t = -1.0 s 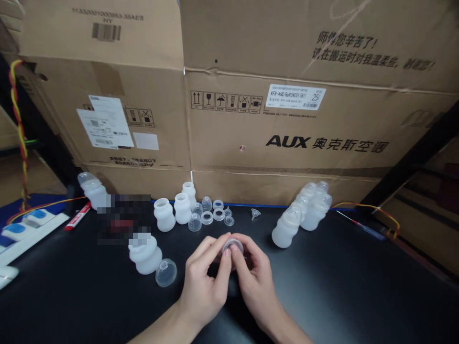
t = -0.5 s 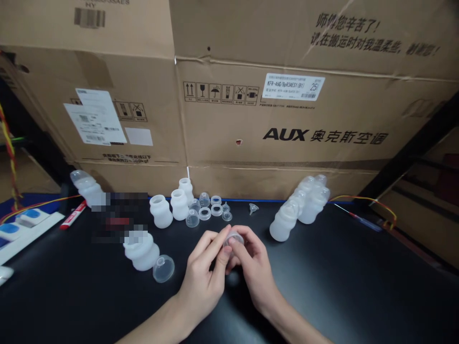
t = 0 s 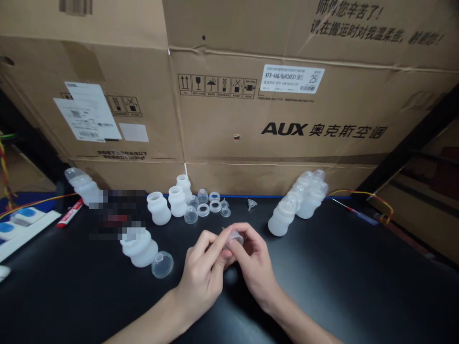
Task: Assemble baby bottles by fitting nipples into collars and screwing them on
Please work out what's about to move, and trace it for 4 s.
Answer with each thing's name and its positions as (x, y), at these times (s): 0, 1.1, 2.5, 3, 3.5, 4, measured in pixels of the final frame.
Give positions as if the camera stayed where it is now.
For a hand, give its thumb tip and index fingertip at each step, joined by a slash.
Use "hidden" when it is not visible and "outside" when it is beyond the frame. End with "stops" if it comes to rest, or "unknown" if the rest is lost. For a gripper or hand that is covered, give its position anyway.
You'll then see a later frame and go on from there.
clear nipple and collar assembly: (234, 241) (240, 265) (212, 263) (212, 269) (214, 258) (216, 258)
left hand: (222, 251)/(233, 229) (222, 277)/(222, 256) (224, 279)/(228, 256) (228, 274)/(217, 275) (227, 258)/(222, 261) (228, 254)/(221, 261)
right hand: (228, 237)/(227, 236) (235, 260)/(238, 242) (220, 281)/(205, 266) (213, 291)/(205, 272) (219, 275)/(215, 250) (215, 274)/(215, 262)

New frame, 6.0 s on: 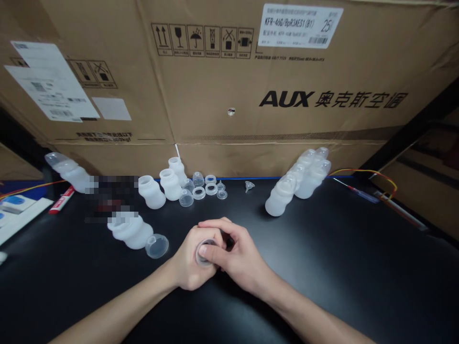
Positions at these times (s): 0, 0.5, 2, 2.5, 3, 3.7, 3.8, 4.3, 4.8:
clear nipple and collar assembly: (205, 252) (209, 250) (224, 225) (214, 223) stops
left hand: (218, 267)/(215, 261) (218, 261)/(216, 258) (219, 227)/(220, 225) (214, 222)/(214, 229) (211, 226)/(202, 215) (221, 236)/(219, 225) (222, 243)/(221, 223) (214, 228)/(212, 218) (212, 226)/(218, 220)
right hand: (200, 257)/(198, 229) (203, 253)/(198, 223) (226, 220)/(221, 218) (217, 221)/(212, 222) (221, 226)/(225, 215) (229, 226)/(221, 224) (231, 226)/(224, 228) (229, 229)/(219, 223) (214, 243)/(211, 210)

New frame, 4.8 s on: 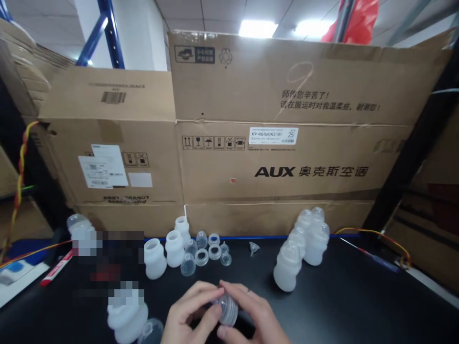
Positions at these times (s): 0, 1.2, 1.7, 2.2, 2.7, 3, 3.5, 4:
clear nipple and collar assembly: (227, 309) (223, 323) (223, 322) (249, 277) (234, 306) (234, 312) (233, 301) (232, 303)
frosted white baby bottle body: (175, 248) (176, 250) (182, 254) (233, 332) (232, 330) (233, 337) (224, 331) (223, 330)
left hand: (224, 311)/(229, 300) (170, 268)/(179, 241) (181, 268)/(183, 263) (233, 338)/(226, 302) (234, 328)/(240, 302) (237, 332)/(247, 309) (232, 323)/(234, 294) outside/(234, 298)
right hand: (225, 338)/(222, 287) outside/(218, 311) outside/(219, 308) (251, 285)/(246, 271) (232, 324)/(229, 296) (232, 336)/(223, 299) (230, 321)/(230, 302) (234, 314)/(234, 298)

